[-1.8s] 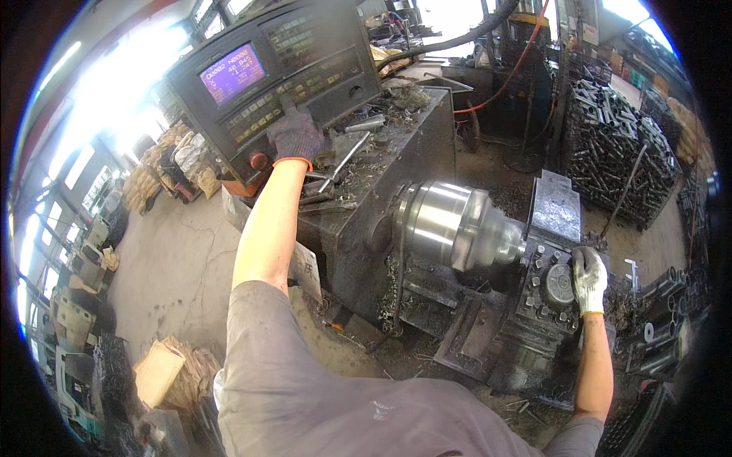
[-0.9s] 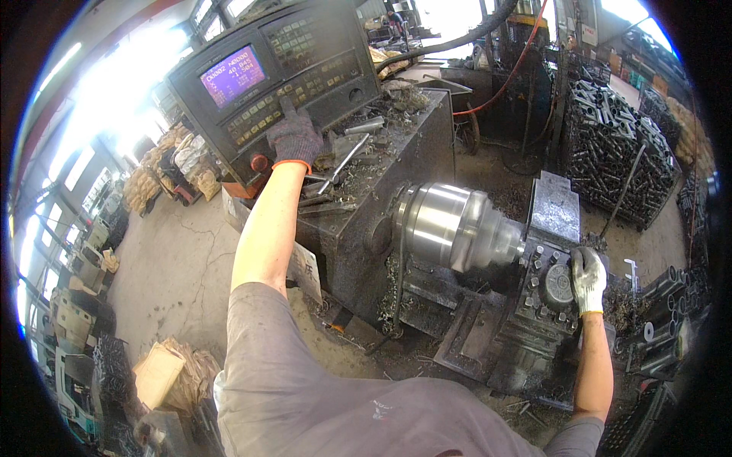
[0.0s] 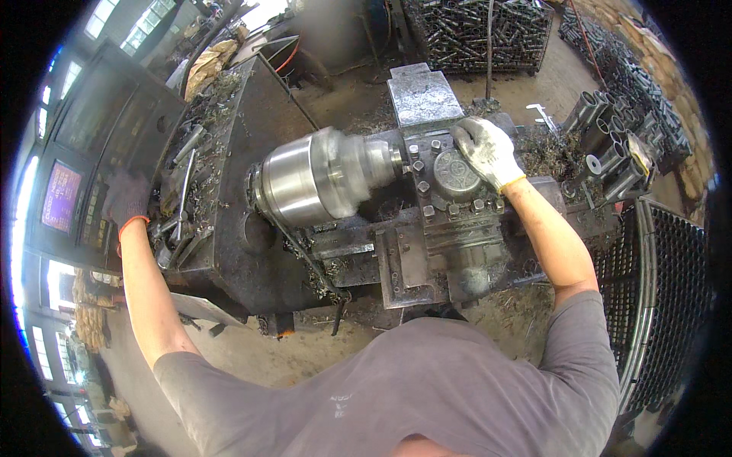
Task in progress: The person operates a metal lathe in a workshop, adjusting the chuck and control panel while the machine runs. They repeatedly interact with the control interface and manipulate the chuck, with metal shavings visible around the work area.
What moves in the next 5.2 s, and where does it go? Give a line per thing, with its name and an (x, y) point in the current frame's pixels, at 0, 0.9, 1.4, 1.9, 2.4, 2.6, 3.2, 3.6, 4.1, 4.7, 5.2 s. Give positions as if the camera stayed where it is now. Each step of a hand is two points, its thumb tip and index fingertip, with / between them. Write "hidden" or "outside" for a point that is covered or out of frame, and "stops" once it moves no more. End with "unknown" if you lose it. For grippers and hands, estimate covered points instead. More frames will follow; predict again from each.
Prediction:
left hand: (139, 169)/(122, 169) (139, 169)/(119, 164) (219, 218)/(197, 204) stops
right hand: (454, 130)/(459, 131) (452, 132)/(458, 134) (267, 130)/(248, 108) (136, 152)/(135, 145) (114, 146)/(113, 138) (103, 148)/(103, 141) (120, 113)/(120, 110) (123, 108)/(124, 103) (123, 89)/(123, 86) (134, 119)/(129, 113) (133, 157)/(127, 155)

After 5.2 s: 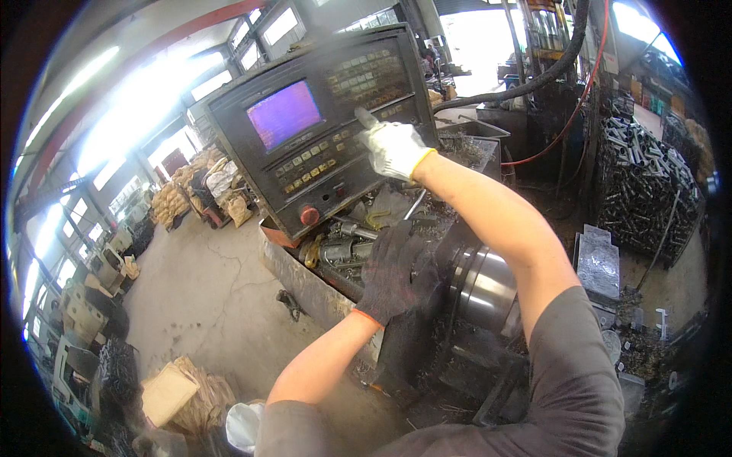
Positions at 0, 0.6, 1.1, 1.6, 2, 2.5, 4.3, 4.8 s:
left hand: (428, 267)/(420, 240) (426, 258)/(414, 226) (390, 183)/(370, 162) (385, 176)/(364, 148) (374, 164)/(349, 141) (372, 161)/(350, 143) (377, 167)/(362, 145) (386, 170)/(366, 152)
right hand: (377, 150)/(368, 142) (606, 284)/(604, 262) (614, 313)/(617, 310) stops

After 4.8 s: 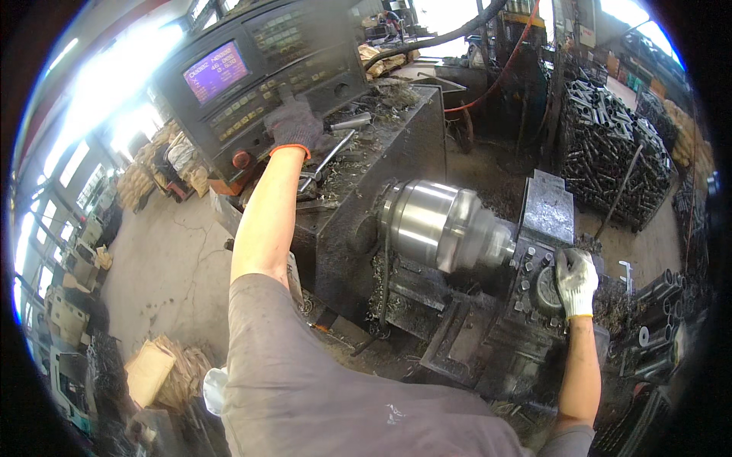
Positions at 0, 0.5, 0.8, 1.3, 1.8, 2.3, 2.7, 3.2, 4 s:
left hand: (317, 115)/(298, 100) (311, 111)/(290, 95) (306, 107)/(283, 90) (300, 100)/(279, 85) (293, 102)/(274, 82) (293, 105)/(274, 94) (293, 105)/(277, 86) (299, 115)/(275, 98) (302, 108)/(282, 94)

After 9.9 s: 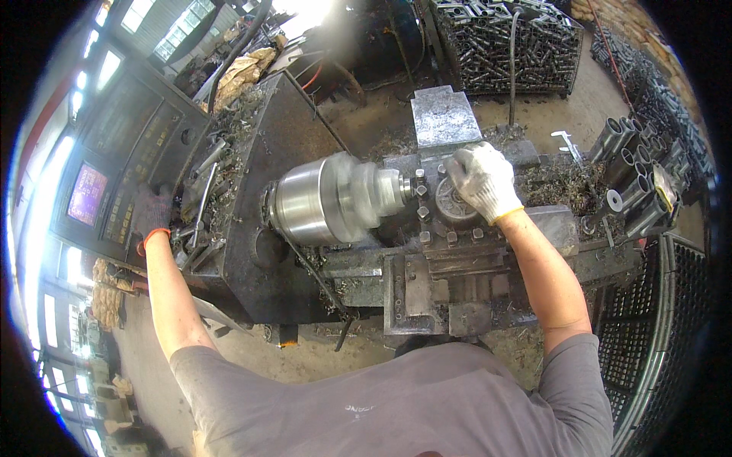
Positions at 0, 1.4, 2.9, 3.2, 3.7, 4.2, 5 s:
left hand: (163, 189)/(145, 186) (242, 232)/(221, 215) stops
right hand: (449, 160)/(458, 166) (170, 162)/(169, 149) (137, 146)/(139, 138) (136, 147)/(139, 138) (159, 124)/(164, 114) (166, 125)/(159, 104) (149, 122)/(152, 113)

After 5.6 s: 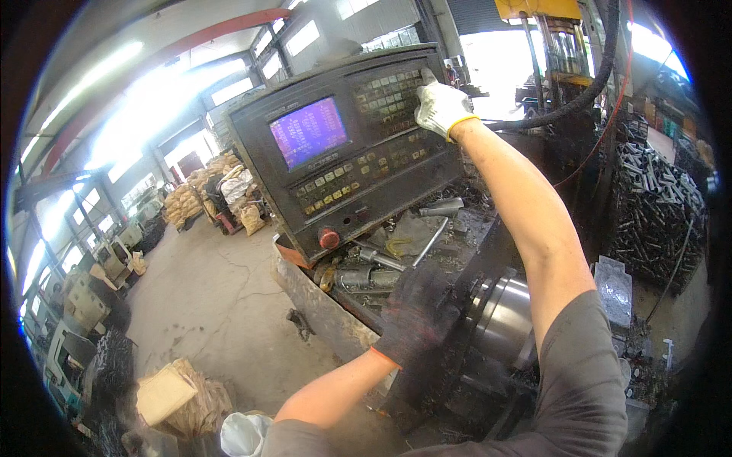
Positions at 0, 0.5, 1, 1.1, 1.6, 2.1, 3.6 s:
left hand: (452, 308)/(443, 273) (451, 308)/(444, 276) (449, 308)/(445, 277) (449, 307)/(445, 277) (452, 308)/(445, 274) (451, 306)/(446, 276) (393, 194)/(371, 174)
right hand: (423, 110)/(426, 102) (422, 147)/(419, 143) (411, 173)/(405, 163) (411, 174)/(405, 164) (405, 177)/(402, 168) (414, 179)/(403, 163) (623, 352)/(639, 337)

